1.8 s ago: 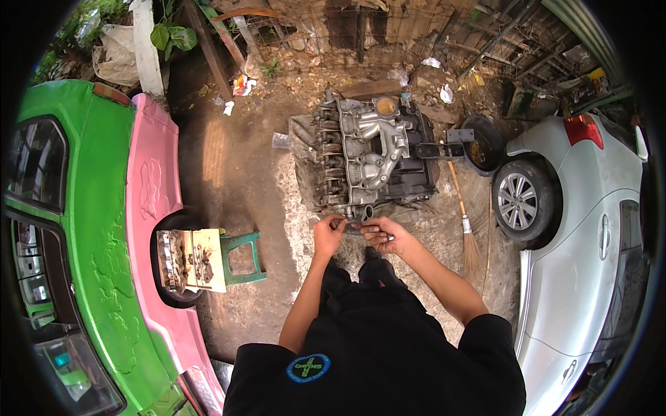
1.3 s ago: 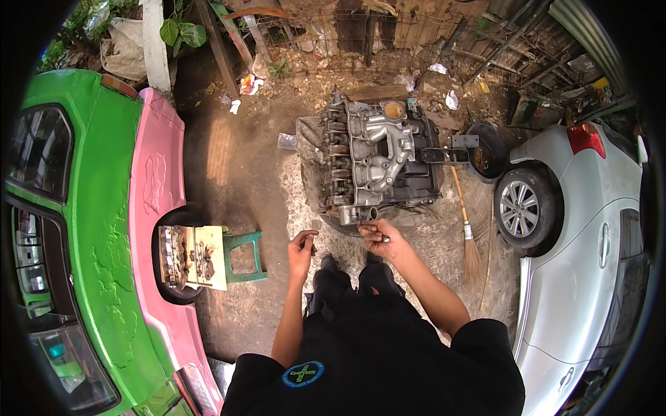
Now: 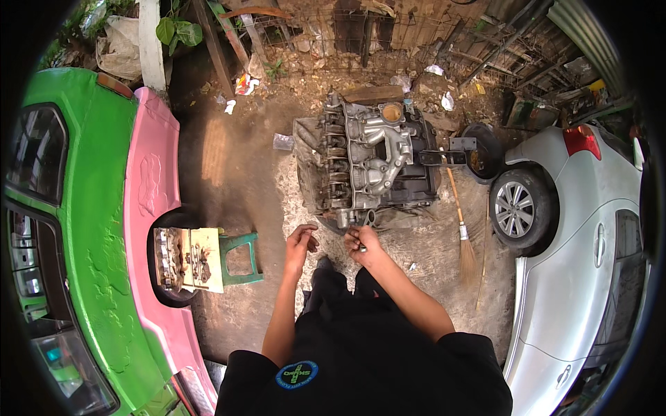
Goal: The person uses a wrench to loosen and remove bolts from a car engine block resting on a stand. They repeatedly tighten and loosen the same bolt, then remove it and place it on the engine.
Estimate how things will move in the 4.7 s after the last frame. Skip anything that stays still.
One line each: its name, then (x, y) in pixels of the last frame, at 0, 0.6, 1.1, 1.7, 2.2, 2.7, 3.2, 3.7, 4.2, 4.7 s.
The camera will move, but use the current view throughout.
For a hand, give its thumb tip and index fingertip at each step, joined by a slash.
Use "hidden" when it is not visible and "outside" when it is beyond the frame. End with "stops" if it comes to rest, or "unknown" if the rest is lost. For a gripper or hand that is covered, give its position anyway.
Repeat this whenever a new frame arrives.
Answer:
silver metal wrench: (357, 240) (347, 247) (343, 248) (341, 235) (321, 232) (323, 229) (317, 235) (325, 236) (315, 225) (318, 233)
left hand: (308, 230)/(315, 228) (355, 255)/(357, 245) (354, 252)/(349, 244) (352, 233)/(342, 240) (308, 233)/(307, 243) (326, 229)/(327, 227) (329, 234)/(327, 233) (334, 233)/(331, 234) (329, 227)/(328, 226) (327, 232)/(328, 232)
right hand: (351, 226)/(355, 229) (352, 228)/(345, 226) (359, 224)/(350, 230) (375, 211)/(369, 215) (386, 213)/(380, 215) (379, 215)/(374, 218) (381, 225)/(376, 227) (380, 226)/(374, 228) (379, 213)/(375, 211) (372, 188)/(366, 177)

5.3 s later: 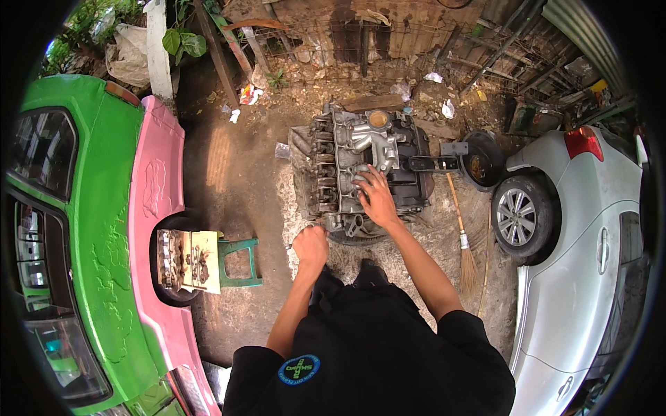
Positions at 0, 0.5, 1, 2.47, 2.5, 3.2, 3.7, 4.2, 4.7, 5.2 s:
silver metal wrench: (317, 237) (320, 239) (318, 234) (327, 248) (327, 248) (325, 247) (324, 244) (329, 242) (312, 227) (317, 236)
left hand: (325, 234)/(320, 237) (325, 242)/(323, 240) (322, 237)/(322, 231) (333, 249)/(331, 245) (334, 249)/(332, 244) (330, 249)/(328, 244) (329, 248)/(326, 241) (334, 245)/(331, 235) (316, 232)/(314, 228) (320, 236)/(320, 236)
right hand: (361, 191)/(355, 183) (362, 192)/(355, 183) (362, 191)/(355, 183) (362, 194)/(354, 187) (363, 195)/(354, 187) (363, 191)/(354, 183) (362, 191)/(354, 183) (362, 192)/(355, 183) (362, 192)/(354, 181) (368, 214)/(362, 193)

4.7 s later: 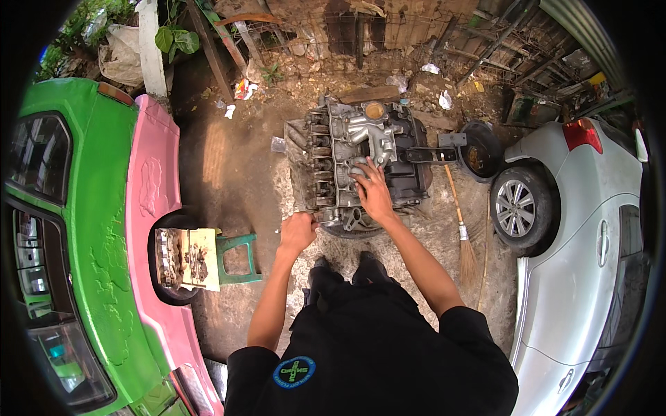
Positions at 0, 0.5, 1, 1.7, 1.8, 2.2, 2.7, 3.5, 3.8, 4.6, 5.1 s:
silver metal wrench: (309, 222) (315, 230) (308, 231) (318, 230) (319, 229) (322, 238) (327, 235) (340, 228) (318, 224) (314, 238) (322, 242)
left hand: (314, 227)/(312, 222) (318, 231)/(318, 230) (320, 229)/(318, 226) (326, 230)/(323, 231) (325, 231)/(322, 231) (327, 244)/(323, 238) (332, 238)/(327, 236) (342, 229)/(333, 225) (323, 226)/(318, 223) (318, 238)/(318, 233) (327, 240)/(325, 235)
right hand: (359, 185)/(351, 174) (366, 207)/(360, 186) (368, 213)/(358, 185) stops

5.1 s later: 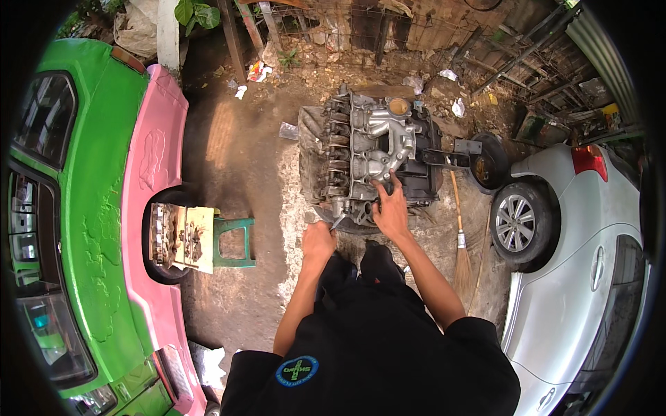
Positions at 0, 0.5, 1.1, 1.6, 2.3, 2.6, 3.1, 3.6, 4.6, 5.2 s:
silver metal wrench: (327, 233) (335, 233) (337, 233) (342, 217) (306, 213) (316, 219) (317, 235) (330, 239) (335, 234) (339, 241)
left hand: (333, 231)/(331, 226) (341, 236)/(337, 235) (342, 230)/(339, 230) (350, 217)/(346, 216) (314, 219)/(318, 214) (319, 219)/(323, 218) (322, 240)/(324, 233) (337, 236)/(334, 232) (342, 230)/(339, 228) (345, 239)/(342, 235)

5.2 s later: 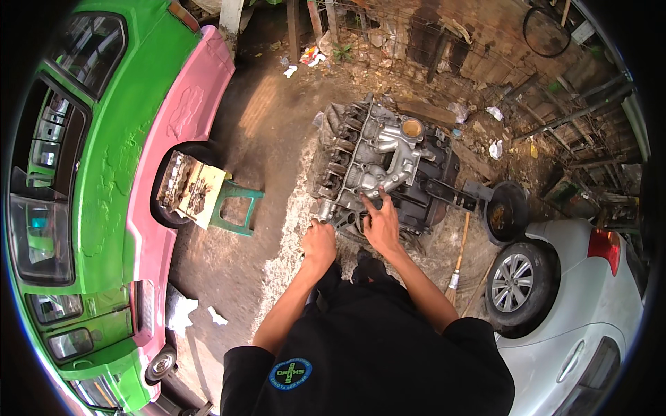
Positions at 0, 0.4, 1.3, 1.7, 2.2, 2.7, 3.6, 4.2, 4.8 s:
silver metal wrench: (318, 239) (321, 234) (324, 230) (324, 219) (317, 233) (304, 214) (297, 227) (309, 231) (314, 234)
left hand: (325, 239)/(323, 234) (326, 238)/(325, 232) (332, 229)/(327, 223) (331, 216)/(328, 213) (325, 228)/(322, 227) (311, 216)/(312, 212) (309, 228)/(312, 222) (319, 231)/(315, 226) (323, 232)/(320, 225)

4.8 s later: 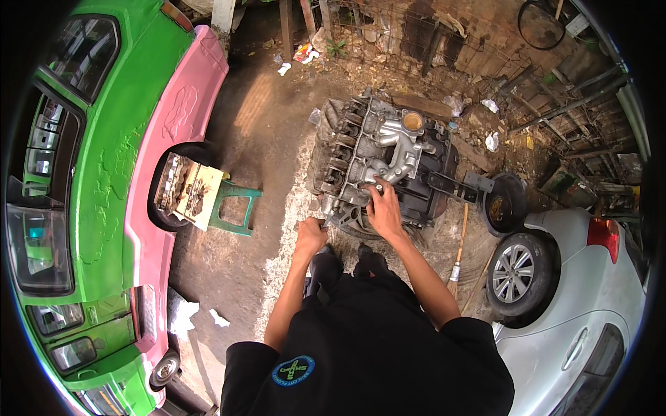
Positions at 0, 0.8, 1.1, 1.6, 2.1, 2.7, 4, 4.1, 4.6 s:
silver metal wrench: (316, 231) (316, 232) (318, 228) (324, 215) (308, 208) (309, 213) (332, 241) (333, 237) (294, 205)
left hand: (326, 229)/(322, 222) (327, 233)/(336, 236) (321, 223)/(334, 227) (332, 212)/(330, 213) (301, 202)/(310, 206) (313, 212)/(316, 213) (334, 236)/(333, 231) (337, 233)/(335, 227) (302, 202)/(305, 205)

